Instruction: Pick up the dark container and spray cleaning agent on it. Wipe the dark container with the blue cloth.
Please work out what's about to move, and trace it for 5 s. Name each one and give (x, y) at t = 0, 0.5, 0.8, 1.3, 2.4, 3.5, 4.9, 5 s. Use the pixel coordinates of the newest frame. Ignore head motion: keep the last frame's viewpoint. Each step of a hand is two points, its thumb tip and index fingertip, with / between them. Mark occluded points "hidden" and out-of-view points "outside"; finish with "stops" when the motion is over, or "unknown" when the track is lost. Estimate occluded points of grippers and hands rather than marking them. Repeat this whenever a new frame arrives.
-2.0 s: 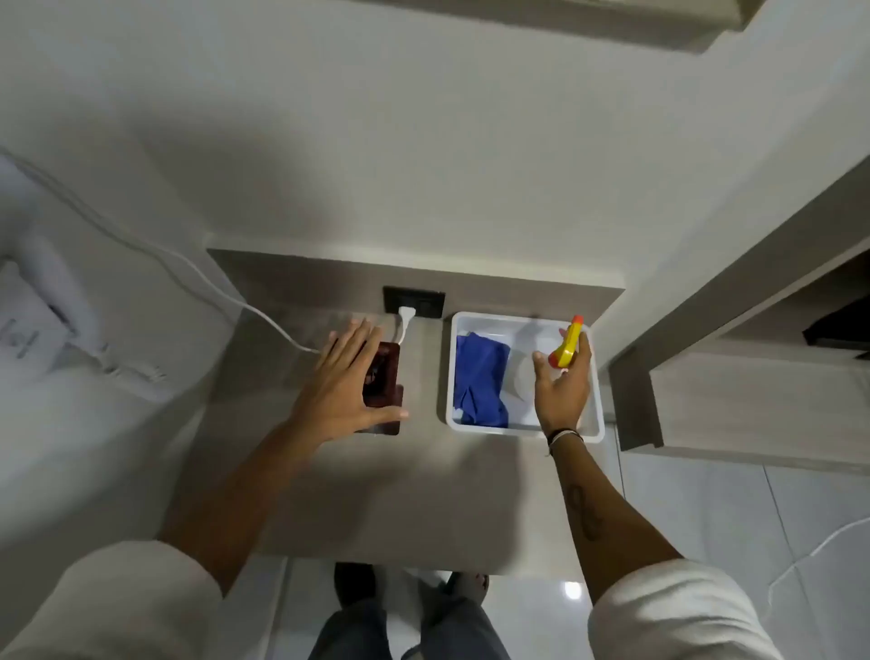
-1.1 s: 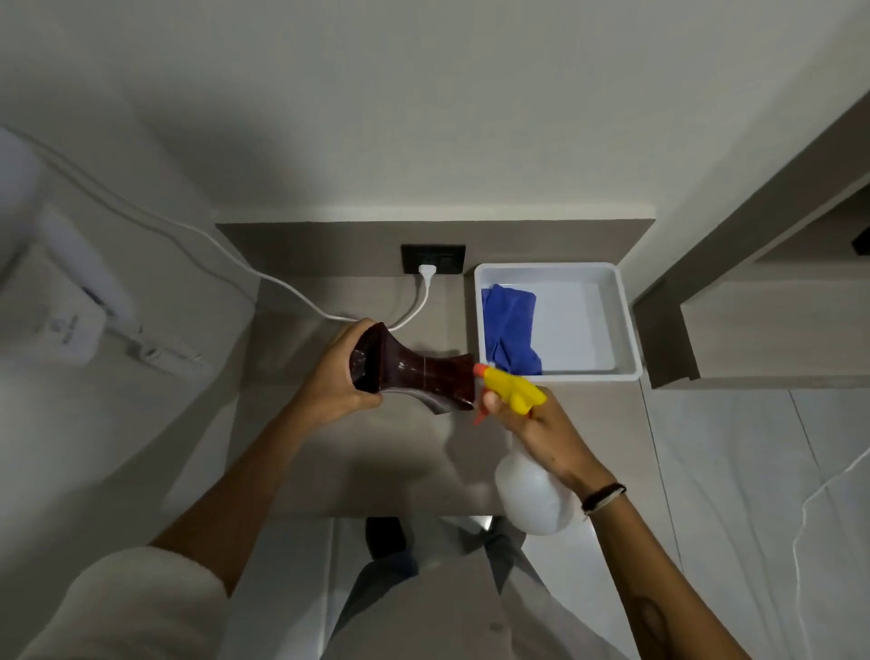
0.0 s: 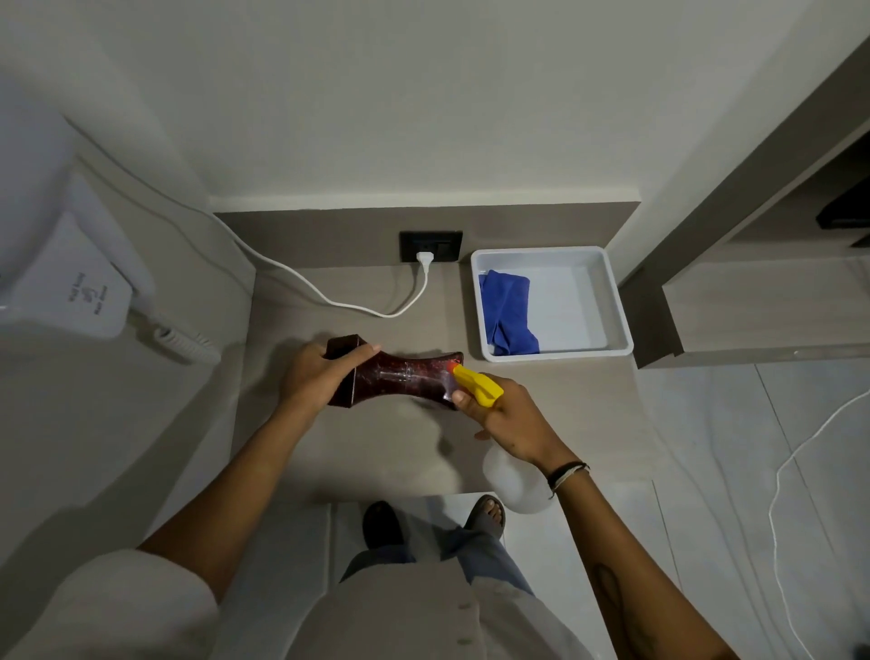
dark red vase-shaped container: (394, 376) (388, 375) (390, 375) (395, 380) (393, 364) (398, 361) (396, 341) (394, 341)
spray bottle with yellow nozzle: (506, 442) (485, 439) (496, 441) (509, 444) (505, 444) (556, 361) (574, 293) (574, 293)
left hand: (377, 346)/(358, 361) (371, 362)/(349, 340) (368, 428)/(353, 344) (373, 415)/(359, 362) (366, 410)/(355, 360) (387, 383)/(376, 326) (401, 372)/(382, 303) (402, 374)/(385, 306)
right hand: (454, 390)/(455, 384) (432, 400)/(435, 403) (445, 404)/(443, 406) (464, 406)/(479, 417) (459, 413)/(472, 419) (540, 331)/(543, 325) (488, 331)/(497, 277) (489, 322)/(494, 278)

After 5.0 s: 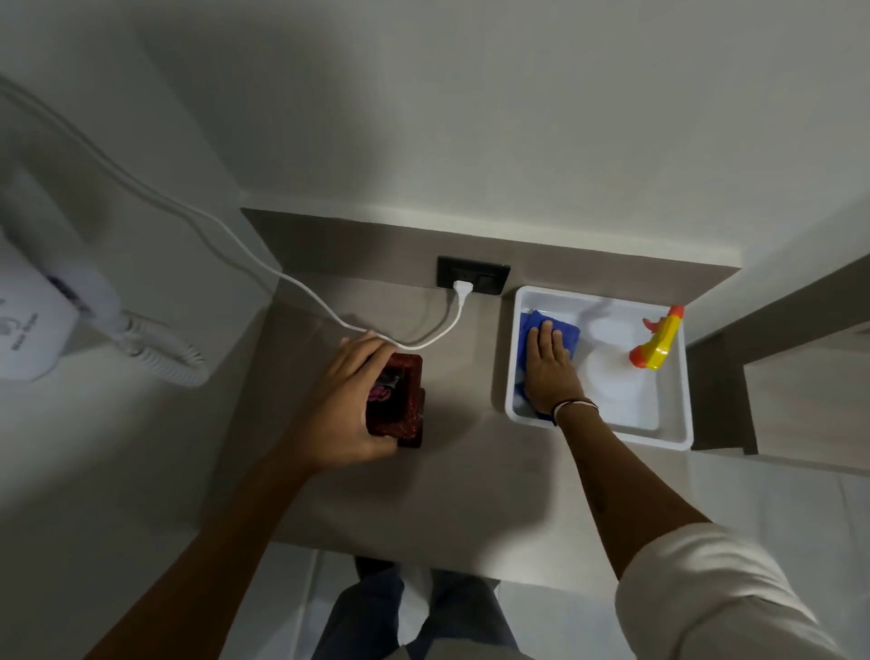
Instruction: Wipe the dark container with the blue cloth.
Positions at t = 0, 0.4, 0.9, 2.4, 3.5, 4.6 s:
dark red vase-shaped container: (398, 399) (395, 411) (418, 422) (380, 430) (387, 435) (401, 448)
blue cloth: (544, 357) (559, 372) (364, 422) (442, 425) (460, 434) (393, 443)
left hand: (401, 438)/(399, 350) (362, 452)/(363, 366) (351, 465)/(346, 380) (348, 470)/(345, 389) (358, 474)/(356, 392) (374, 471)/(372, 395)
right hand: (522, 377)/(537, 326) (570, 386)/(583, 344) (375, 475)/(386, 414) (441, 466)/(462, 409) (467, 484)/(483, 428) (388, 495)/(410, 431)

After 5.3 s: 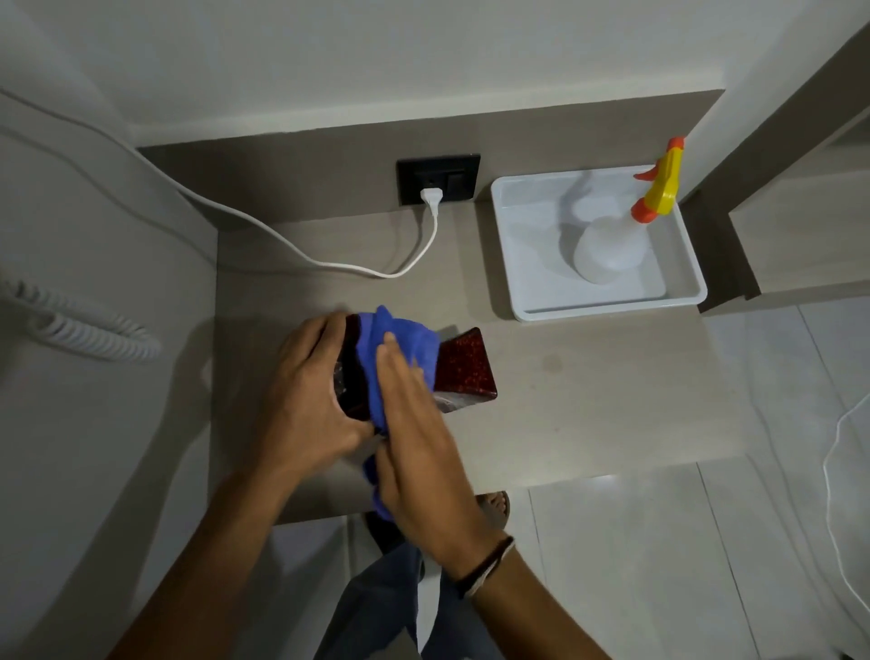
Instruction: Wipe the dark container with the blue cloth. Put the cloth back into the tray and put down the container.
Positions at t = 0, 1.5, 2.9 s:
dark red vase-shaped container: (442, 369) (404, 362) (416, 322)
blue cloth: (394, 362) (464, 344) (548, 218)
left hand: (383, 407)/(352, 325) (380, 410)/(351, 315) (407, 389)/(401, 275)
right hand: (384, 434)/(386, 353) (471, 411)/(464, 342) (575, 257)/(550, 190)

